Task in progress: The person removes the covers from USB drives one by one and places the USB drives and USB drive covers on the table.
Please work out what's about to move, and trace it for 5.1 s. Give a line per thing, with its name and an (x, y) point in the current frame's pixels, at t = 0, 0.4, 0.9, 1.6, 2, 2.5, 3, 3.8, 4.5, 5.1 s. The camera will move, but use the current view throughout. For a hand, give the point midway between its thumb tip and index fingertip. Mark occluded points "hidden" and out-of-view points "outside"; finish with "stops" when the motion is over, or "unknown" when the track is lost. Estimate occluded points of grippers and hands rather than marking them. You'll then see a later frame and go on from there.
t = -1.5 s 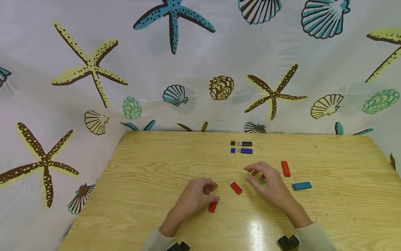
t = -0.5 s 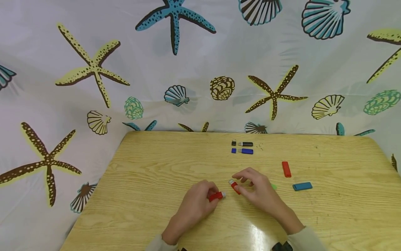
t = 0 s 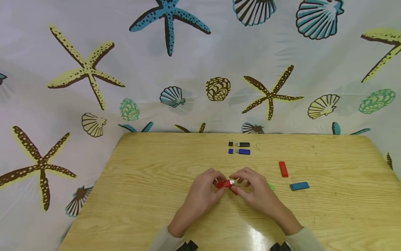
red USB drive: (224, 184) (232, 178) (238, 174) (246, 173) (245, 172) (244, 175) (243, 175) (245, 170) stops
clear USB drive cap: (232, 182) (241, 177) (245, 173) (250, 166) (248, 165) (246, 165) (244, 166) (240, 165) (238, 169) (236, 170)
left hand: (213, 180) (220, 174) (226, 170) (232, 166) (232, 166) (230, 163) (229, 162) (227, 160) (226, 164) (225, 166)
right hand: (217, 177) (223, 173) (229, 168) (237, 162) (234, 162) (231, 162) (231, 162) (231, 164) (231, 166) (229, 167)

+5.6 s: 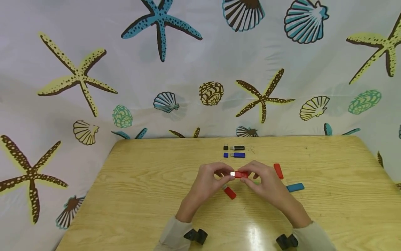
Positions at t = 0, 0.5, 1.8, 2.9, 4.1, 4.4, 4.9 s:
red USB drive: (240, 174) (239, 175) (239, 176) (251, 170) (247, 166) (246, 164) (245, 163)
clear USB drive cap: (232, 174) (231, 174) (231, 176) (215, 168) (218, 166) (218, 164) (221, 162)
left hand: (221, 169) (220, 170) (220, 171) (205, 164) (208, 160) (207, 159) (210, 158)
right hand: (225, 171) (224, 171) (225, 172) (237, 167) (233, 163) (231, 162) (230, 160)

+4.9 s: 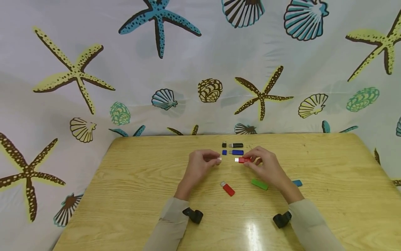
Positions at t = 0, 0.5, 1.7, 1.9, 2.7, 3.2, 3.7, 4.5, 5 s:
left hand: (209, 155) (210, 154) (213, 155) (213, 155) (213, 155) (213, 155) (212, 161) (212, 179) (211, 182)
right hand: (228, 157) (226, 155) (224, 157) (224, 157) (224, 157) (226, 156) (228, 157) (228, 162) (224, 167)

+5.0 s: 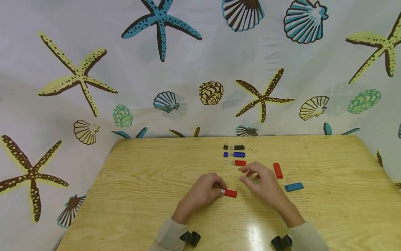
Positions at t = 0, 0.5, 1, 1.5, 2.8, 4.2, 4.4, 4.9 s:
red USB drive: (230, 193) (230, 190) (233, 181) (236, 179) (237, 176) (238, 179) (238, 179) (249, 172)
clear USB drive cap: (223, 191) (223, 189) (225, 182) (227, 179) (229, 176) (229, 179) (228, 179) (214, 169)
left hand: (212, 184) (213, 183) (214, 177) (216, 174) (217, 172) (218, 174) (217, 174) (204, 164)
right hand: (225, 169) (220, 175) (218, 177) (219, 175) (221, 172) (222, 175) (223, 176) (233, 169)

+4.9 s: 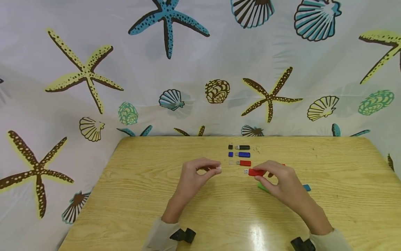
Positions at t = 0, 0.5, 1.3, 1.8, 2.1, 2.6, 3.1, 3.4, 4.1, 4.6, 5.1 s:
red USB drive: (255, 172) (258, 170) (255, 169) (253, 167) (250, 165) (249, 164) (249, 169) stops
clear USB drive cap: (219, 169) (220, 168) (222, 168) (225, 168) (226, 165) (228, 166) (230, 168) stops
left hand: (208, 163) (210, 163) (211, 164) (214, 163) (215, 160) (217, 161) (219, 162) (218, 165) stops
right hand: (238, 169) (241, 167) (239, 166) (237, 165) (235, 162) (234, 162) (233, 165) stops

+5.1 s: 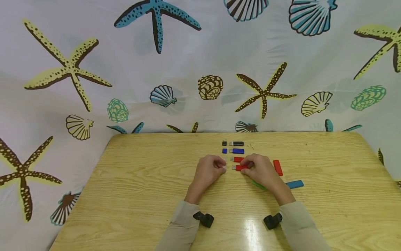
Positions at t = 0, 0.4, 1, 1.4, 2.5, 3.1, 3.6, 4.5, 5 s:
left hand: (213, 163) (213, 162) (214, 164) (219, 167) (234, 176) (239, 176) stops
right hand: (226, 164) (227, 163) (230, 161) (234, 162) (243, 169) (244, 172) (244, 178) stops

